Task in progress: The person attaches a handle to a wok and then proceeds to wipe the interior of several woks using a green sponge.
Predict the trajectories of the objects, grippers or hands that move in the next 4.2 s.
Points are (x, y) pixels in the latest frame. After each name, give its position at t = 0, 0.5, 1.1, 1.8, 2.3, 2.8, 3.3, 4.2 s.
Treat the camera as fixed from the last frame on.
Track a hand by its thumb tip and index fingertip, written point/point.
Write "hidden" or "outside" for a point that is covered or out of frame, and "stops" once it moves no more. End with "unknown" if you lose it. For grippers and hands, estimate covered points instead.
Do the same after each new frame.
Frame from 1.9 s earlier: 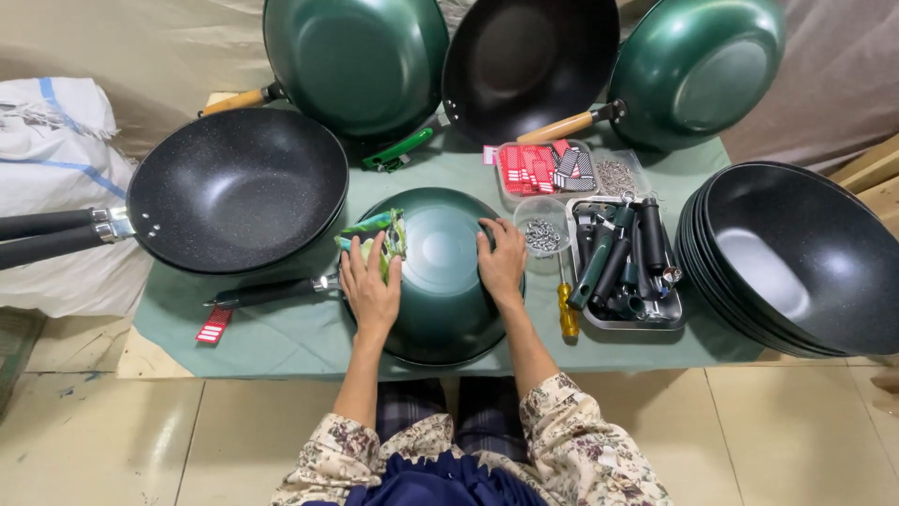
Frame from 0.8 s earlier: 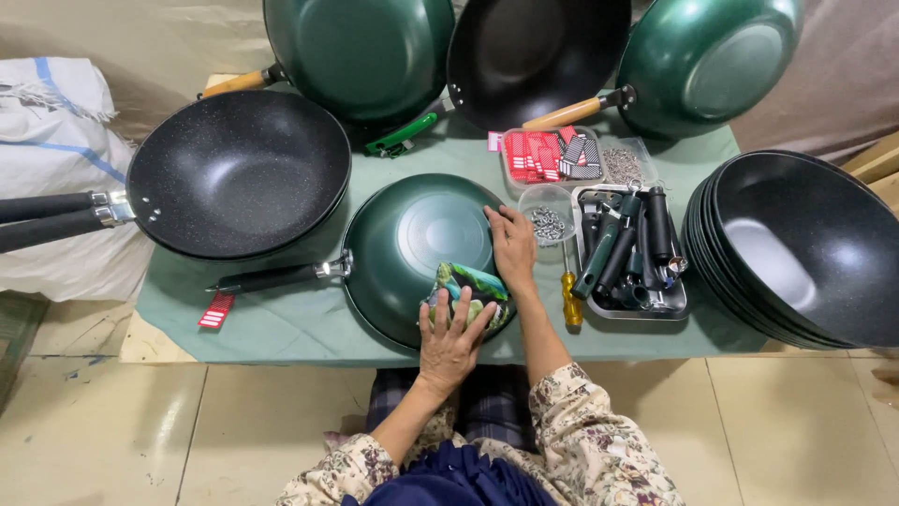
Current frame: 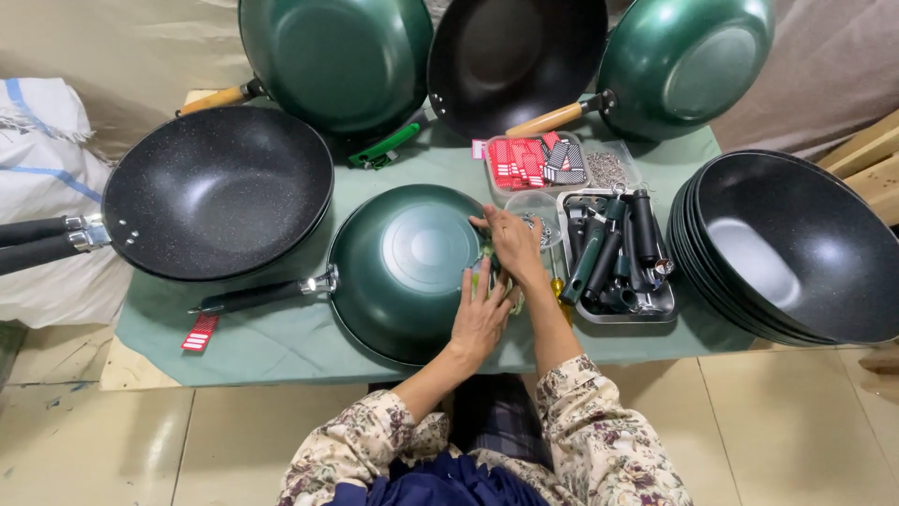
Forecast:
green patterned sponge cloth: (494, 275) (437, 213) (472, 191) (367, 207) (401, 267) (388, 238) (425, 262) (447, 255)
left hand: (509, 309)/(519, 286) (456, 239)/(456, 215) (483, 192)/(475, 192) (373, 219)/(366, 207) (433, 298)/(425, 270) (418, 260)/(406, 235) (454, 288)/(448, 260) (473, 284)/(469, 255)
right hand: (488, 204)/(471, 222) (495, 212)/(480, 220) (470, 248)/(473, 248) (470, 251)/(472, 250) (468, 251)/(471, 248) (468, 252)/(471, 248) (478, 251)/(472, 242) (491, 254)/(491, 229)

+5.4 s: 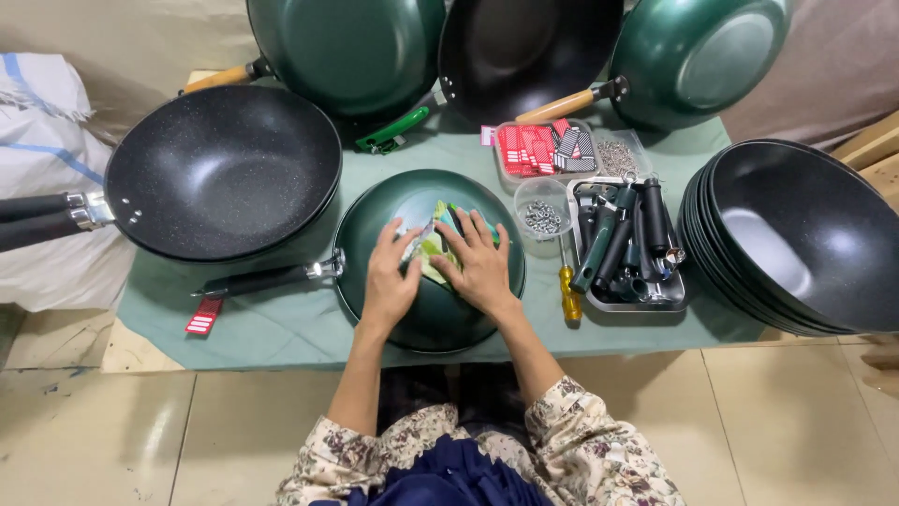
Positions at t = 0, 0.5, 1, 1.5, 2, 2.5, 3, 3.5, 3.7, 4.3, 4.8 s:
green patterned sponge cloth: (434, 245) (405, 200) (384, 203) (360, 236) (388, 239) (390, 280) (494, 260) (461, 221) (446, 189) (374, 197) (381, 197)
left hand: (420, 260)/(420, 229) (336, 297)/(320, 281) (335, 291)/(319, 279) (332, 292)/(317, 279) (332, 289)/(315, 277) (335, 290)/(310, 275) (335, 289)/(322, 275) (334, 291)/(330, 288) (335, 292)/(330, 289) (333, 292)/(327, 289) (335, 294)/(315, 283)
right hand: (430, 258)/(437, 223) (389, 209)/(393, 187) (368, 210)/(375, 192) (335, 266)/(336, 242) (375, 254)/(373, 224) (366, 310)/(360, 281) (490, 264)/(502, 242) (450, 230)/(455, 208) (441, 182)/(447, 170) (357, 205)/(363, 196) (365, 206)/(366, 190)

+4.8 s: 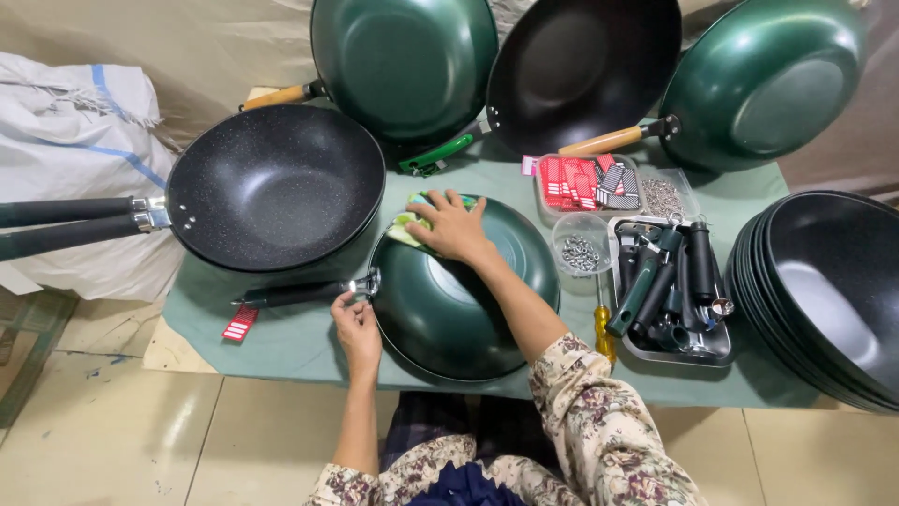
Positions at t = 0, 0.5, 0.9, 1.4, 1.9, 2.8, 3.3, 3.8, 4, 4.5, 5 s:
green wok with black interior, black handle and tag: (465, 287) (460, 290) (451, 302) (447, 292) (462, 263) (473, 242) (475, 253) (487, 305) (495, 310) (482, 330) (473, 311)
green patterned sponge cloth: (421, 218) (471, 203) (475, 209) (487, 194) (522, 171) (583, 177) (613, 231) (601, 333) (590, 361) (562, 414) (542, 393)
left hand: (367, 309)/(349, 296) (363, 306)/(363, 301) (351, 322)/(351, 316) (346, 320)/(349, 311) (353, 294)/(360, 288) (345, 275)/(361, 286) (347, 250)/(358, 257) (352, 246)/(381, 237) (362, 253)/(380, 236) (354, 301)/(369, 288) (357, 294)/(362, 273)
right hand: (406, 225)/(408, 210) (468, 190)/(471, 187) (470, 196)/(473, 194) (481, 186)/(486, 183) (515, 160)/(520, 145) (591, 174)/(599, 136) (615, 242)/(632, 199) (606, 347)/(621, 309) (594, 377)/(604, 341) (565, 433)/(565, 399) (537, 417)/(535, 375)

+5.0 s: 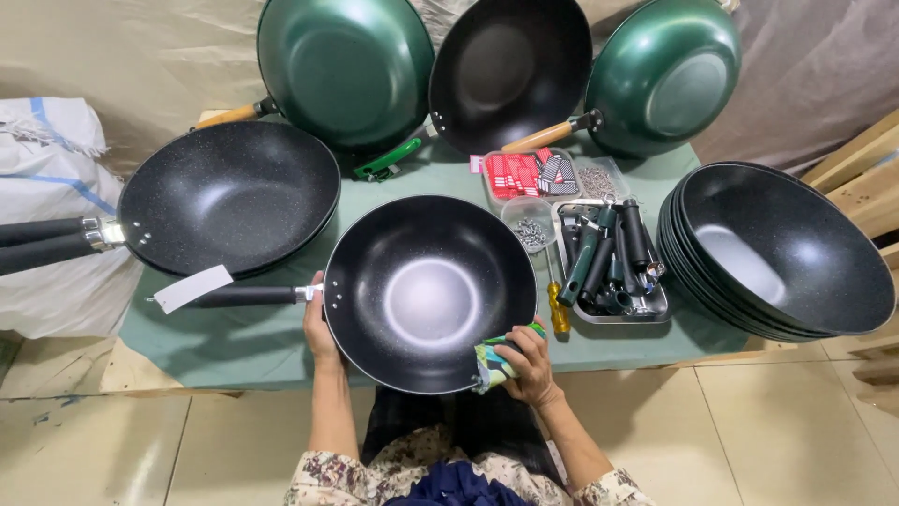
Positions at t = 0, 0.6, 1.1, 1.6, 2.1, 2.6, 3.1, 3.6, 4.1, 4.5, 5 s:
green wok with black interior, black handle and tag: (430, 294) (428, 280) (433, 279) stops
green patterned sponge cloth: (500, 360) (509, 328) (458, 288) (410, 238) (417, 279) (415, 307) (434, 259) (372, 321) (379, 242) (347, 236) (452, 194)
left hand: (319, 291)/(322, 272) (318, 290)/(319, 272) (321, 288)/(340, 269) (328, 289)/(346, 276) stops
right hand: (498, 383)/(493, 345) (512, 351)/(503, 319) (455, 296)/(449, 260) (404, 280)/(399, 239) (425, 314)/(401, 281) (426, 344)/(397, 317) (438, 297)/(417, 266) (390, 353)/(359, 325) (384, 280)/(364, 242) (359, 269)/(329, 249) (459, 210)/(438, 195)

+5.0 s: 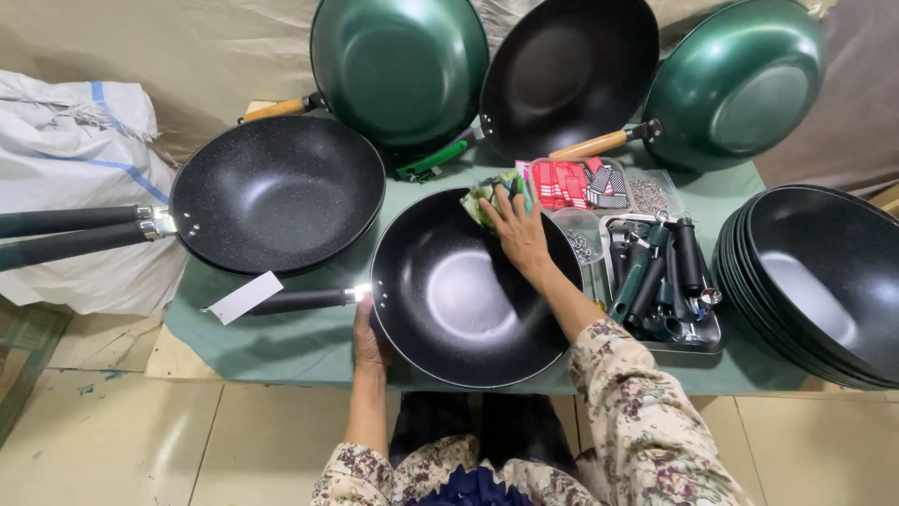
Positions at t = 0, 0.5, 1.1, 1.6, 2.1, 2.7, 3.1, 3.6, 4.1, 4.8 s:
green patterned sponge cloth: (494, 200) (483, 241) (480, 269) (487, 311) (409, 336) (560, 239) (551, 237) (604, 315) (584, 322) (595, 323)
left hand: (371, 292)/(384, 278) (373, 293)/(387, 280) (372, 291)/(387, 279) (372, 293)/(385, 280) (377, 293)/(389, 281) (376, 290)/(384, 278) (377, 290)/(387, 278) (377, 287)/(389, 275) (378, 288)/(389, 276) (327, 308)/(321, 292)
right hand: (500, 217)/(480, 200) (490, 268)/(473, 244) (493, 294)/(472, 281) (469, 335)/(476, 326) (411, 372)/(399, 330) (565, 271)/(552, 256) (567, 257)/(554, 246) (616, 334)/(612, 306) (565, 370)/(567, 338) (559, 338)/(579, 306)

